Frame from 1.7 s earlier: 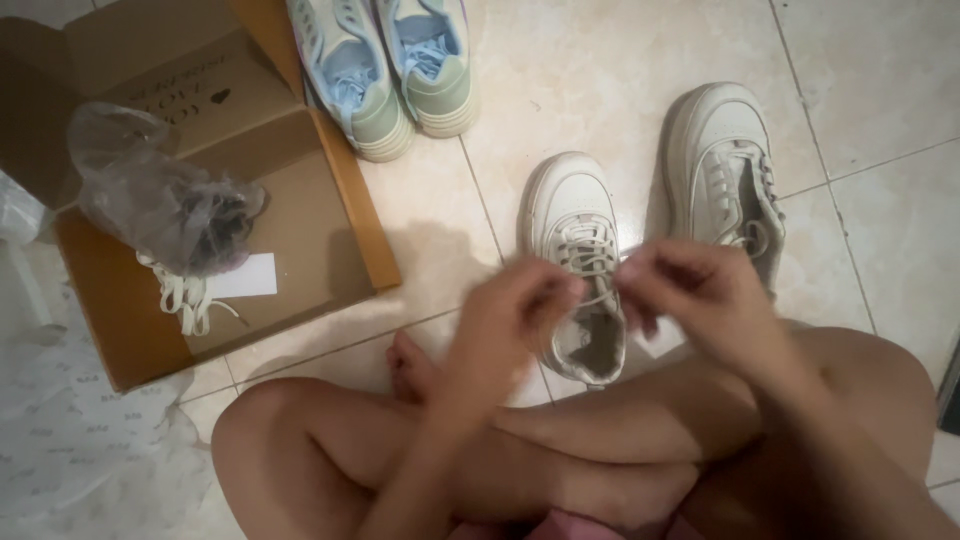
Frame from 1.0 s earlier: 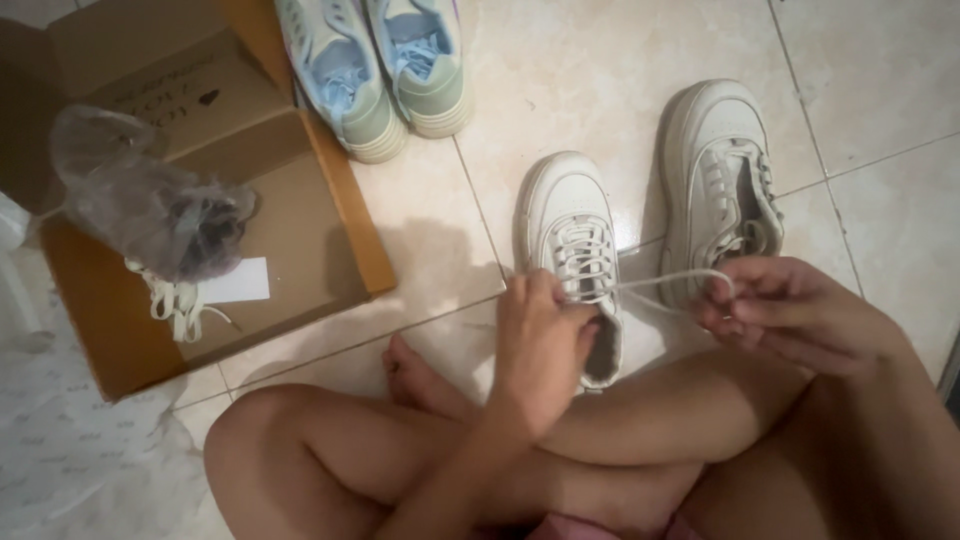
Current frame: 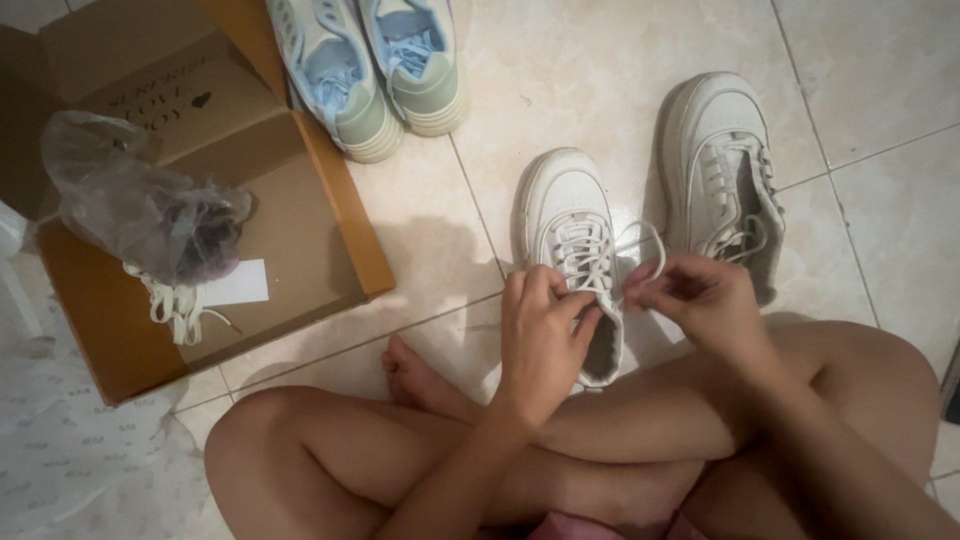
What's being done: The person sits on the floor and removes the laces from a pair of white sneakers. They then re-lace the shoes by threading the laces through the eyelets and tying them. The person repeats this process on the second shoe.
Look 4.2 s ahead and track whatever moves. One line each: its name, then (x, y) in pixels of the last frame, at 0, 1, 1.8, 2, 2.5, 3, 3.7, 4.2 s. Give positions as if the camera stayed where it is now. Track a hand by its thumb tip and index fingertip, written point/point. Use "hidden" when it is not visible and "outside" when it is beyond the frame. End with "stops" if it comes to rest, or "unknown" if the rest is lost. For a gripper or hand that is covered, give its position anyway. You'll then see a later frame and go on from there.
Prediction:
white shoelace: (603, 258) (604, 263) (573, 289) (569, 286) (535, 295) (553, 277) (542, 264) (535, 257)
left hand: (595, 314)/(590, 297) (601, 309)/(596, 298) (601, 497)/(587, 478) (545, 329)/(519, 292) (483, 316)/(502, 320) (533, 277)/(536, 253) (560, 321)/(545, 302) (564, 321)/(543, 300)
right hand: (639, 293)/(636, 281) (618, 298)/(620, 285) (602, 333)/(624, 300) (622, 320)/(621, 286) (529, 385)/(504, 335) (578, 318)/(563, 311) (557, 296)/(552, 287) (565, 306)/(557, 294)

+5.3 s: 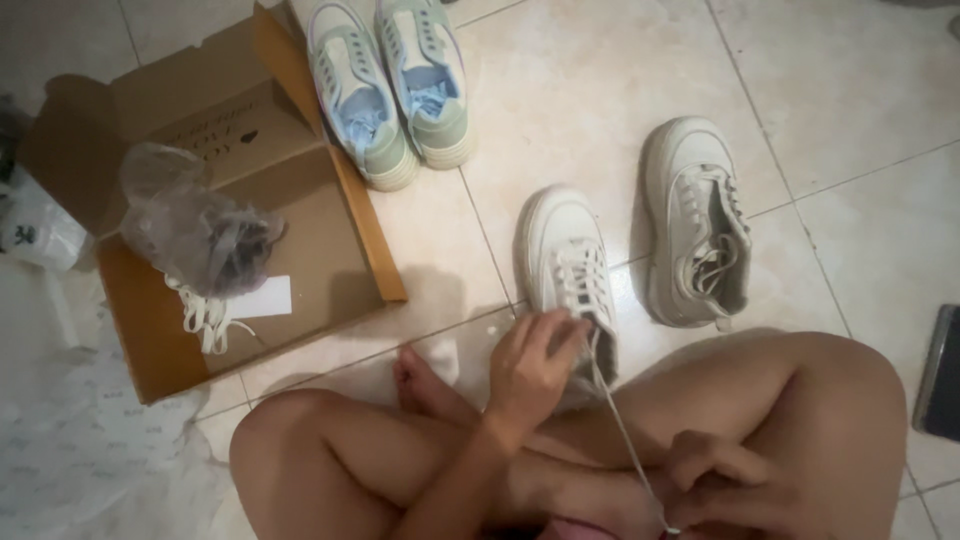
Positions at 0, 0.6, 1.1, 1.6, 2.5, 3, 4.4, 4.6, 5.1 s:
white sneaker: (570, 282) (562, 312) stops
white shoelace: (593, 337) (578, 296) (576, 301) (593, 337) (568, 319) (559, 304) (564, 317) (569, 316) (572, 323)
left hand: (577, 337)/(586, 320) (548, 329)/(558, 322) (563, 369)/(571, 378) (588, 489)/(598, 481) (543, 316)/(531, 306) (546, 302)/(537, 301) (575, 366)/(552, 339) (573, 367)/(561, 359) (577, 415)/(572, 410)
right hand: (681, 538)/(684, 523) (638, 388)/(604, 367) (689, 337)/(682, 344) (677, 431)/(669, 433) (611, 316)/(611, 292) (585, 300)/(576, 283) (597, 351)/(596, 323) (598, 362)/(599, 331) (651, 391)/(637, 373)

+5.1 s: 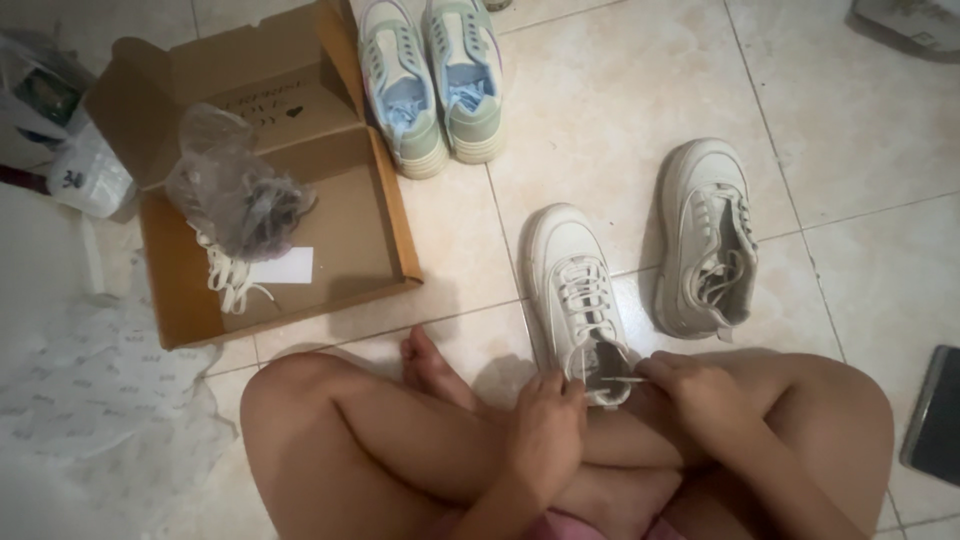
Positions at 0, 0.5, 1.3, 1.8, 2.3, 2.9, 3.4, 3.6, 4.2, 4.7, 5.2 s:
white shoelace: (588, 315) (593, 302) (590, 295) (595, 292) (591, 288) (585, 298) (582, 303) (582, 298) (582, 298) (585, 291) (585, 288)
left hand: (583, 403)/(579, 398) (584, 297)/(601, 282) (610, 255)/(603, 242) (622, 266)/(604, 246) (591, 245)/(599, 249) (462, 317)/(476, 317) (523, 323)/(528, 309) (577, 338)/(574, 321) (565, 316)/(558, 318) (580, 307)/(585, 304) (585, 308)/(584, 289)
right hand: (657, 391)/(645, 373) (719, 282)/(697, 302) (618, 255)/(610, 212) (616, 258)/(620, 244) (643, 254)/(629, 221) (751, 271)/(740, 260) (692, 328)/(677, 286) (622, 347)/(611, 318) (625, 301)/(628, 293) (615, 288)/(598, 283) (606, 293)/(599, 283)

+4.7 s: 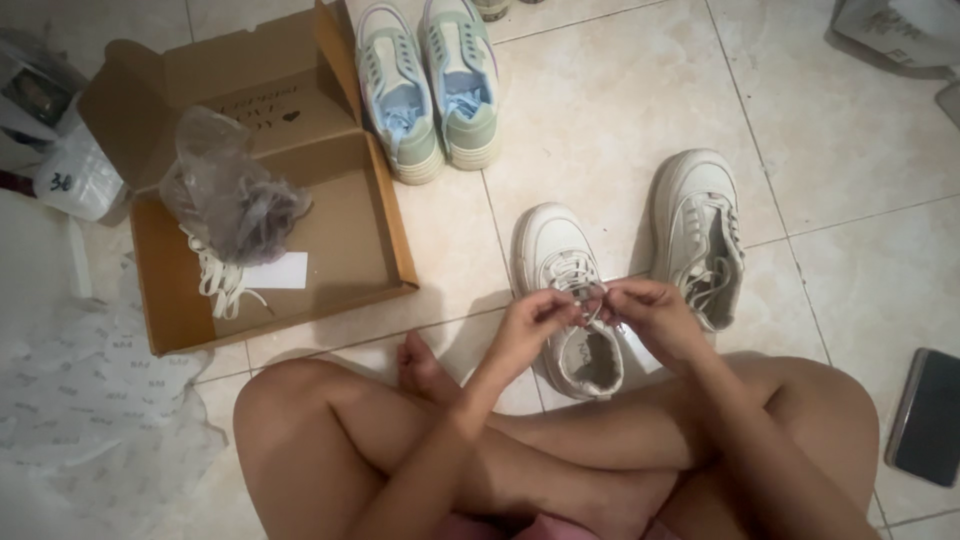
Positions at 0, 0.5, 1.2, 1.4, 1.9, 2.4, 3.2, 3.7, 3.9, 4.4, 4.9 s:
white sneaker: (567, 300) (567, 300) (567, 300) (567, 300) (567, 300) (567, 300) (567, 300) (567, 300) (567, 300) (578, 250) (543, 26)
white shoelace: (581, 297) (580, 294) (574, 297) (586, 289) (574, 283) (584, 281) (585, 287) (585, 293) (582, 290) (562, 21) (562, 21)
left hand: (576, 314)/(581, 311) (581, 314)/(581, 295) (577, 303)/(572, 295) (580, 314)/(587, 309) (581, 307)/(574, 299) (590, 299)/(587, 280) (575, 307)/(575, 300) (548, 313)/(544, 305) (553, 305)/(546, 297) (531, 232)/(524, 237) (524, 226)/(520, 233)
right hand: (611, 294)/(594, 290) (601, 299)/(595, 290) (597, 311)/(591, 295) (599, 305)/(607, 279) (587, 328)/(577, 294) (602, 304)/(609, 278) (604, 319)/(600, 301) (641, 317)/(642, 302) (625, 319)/(626, 303) (625, 284)/(626, 275) (578, 52)/(572, 70)

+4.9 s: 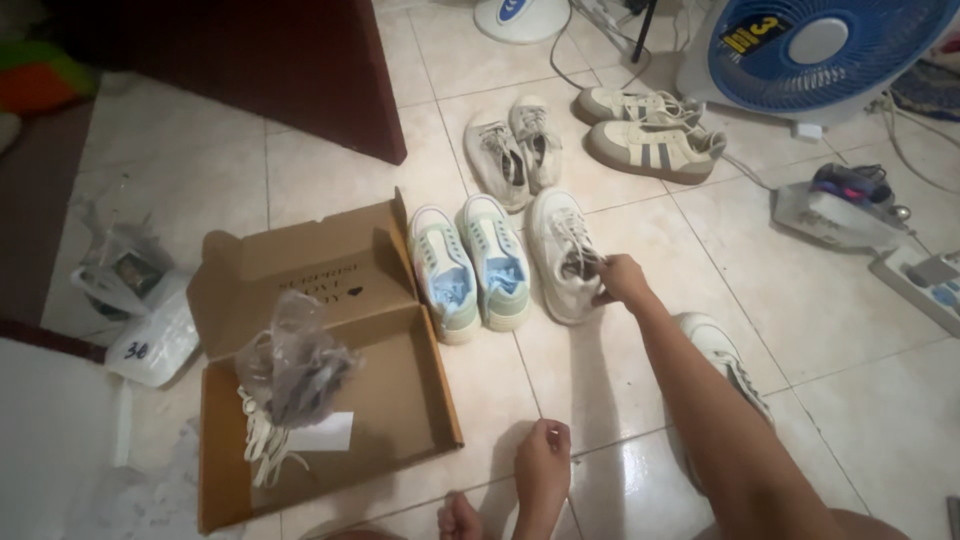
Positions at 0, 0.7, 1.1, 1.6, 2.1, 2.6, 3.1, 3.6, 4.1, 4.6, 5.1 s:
white sneaker: (566, 256) (580, 277) stops
white sneaker: (723, 368) (708, 408) (632, 444) (646, 468) (663, 500) stops
white shoelace: outside outside outside outside outside outside outside outside (820, 407) (813, 467) (682, 405)
left hand: (564, 426)/(559, 432) (566, 445)/(567, 441) (612, 462)/(583, 411) (617, 430)/(601, 399) (664, 270)/(661, 294) (617, 326)/(622, 334) (649, 364)/(632, 369) (640, 355)/(622, 357) (465, 307)/(457, 321) (553, 332)/(565, 312) (576, 373)/(567, 355)
right hand: (592, 264)/(588, 276) (716, 443)/(723, 436) (637, 473)/(653, 429) (629, 419)/(629, 402) (914, 277)/(882, 296) (959, 319)/(923, 289) outside/(956, 393) (884, 360)/(882, 373) outside (827, 356)/(801, 335) (678, 390)/(669, 385)

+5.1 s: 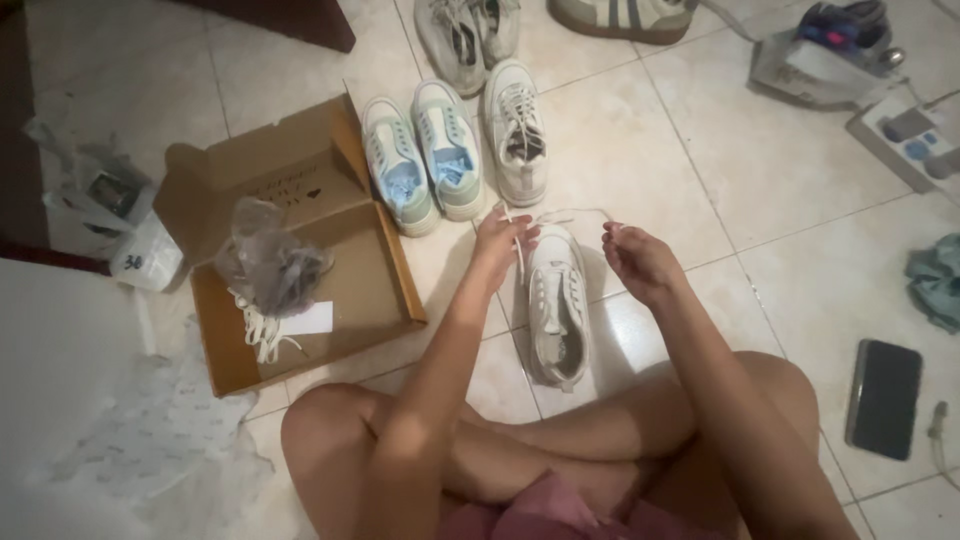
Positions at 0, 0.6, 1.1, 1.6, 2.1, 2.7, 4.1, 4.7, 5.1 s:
white shoelace: (562, 214) (575, 211) (565, 212) (548, 210) (554, 207) (546, 210) stops
left hand: (522, 222)/(517, 207) (543, 265)/(529, 244) (555, 262)/(551, 255) (554, 259)/(544, 238) (544, 252)/(537, 247) (548, 255)/(543, 253) (534, 260)/(539, 261) (549, 262)/(549, 243) (539, 259)/(540, 255)
right hand: (615, 231)/(609, 227) (587, 264)/(589, 259) (579, 262)/(579, 249) (548, 246)/(547, 215) (577, 253)/(578, 249) (549, 265)/(553, 257) (563, 268)/(568, 262) (564, 269)/(572, 258) (558, 263)/(558, 253)

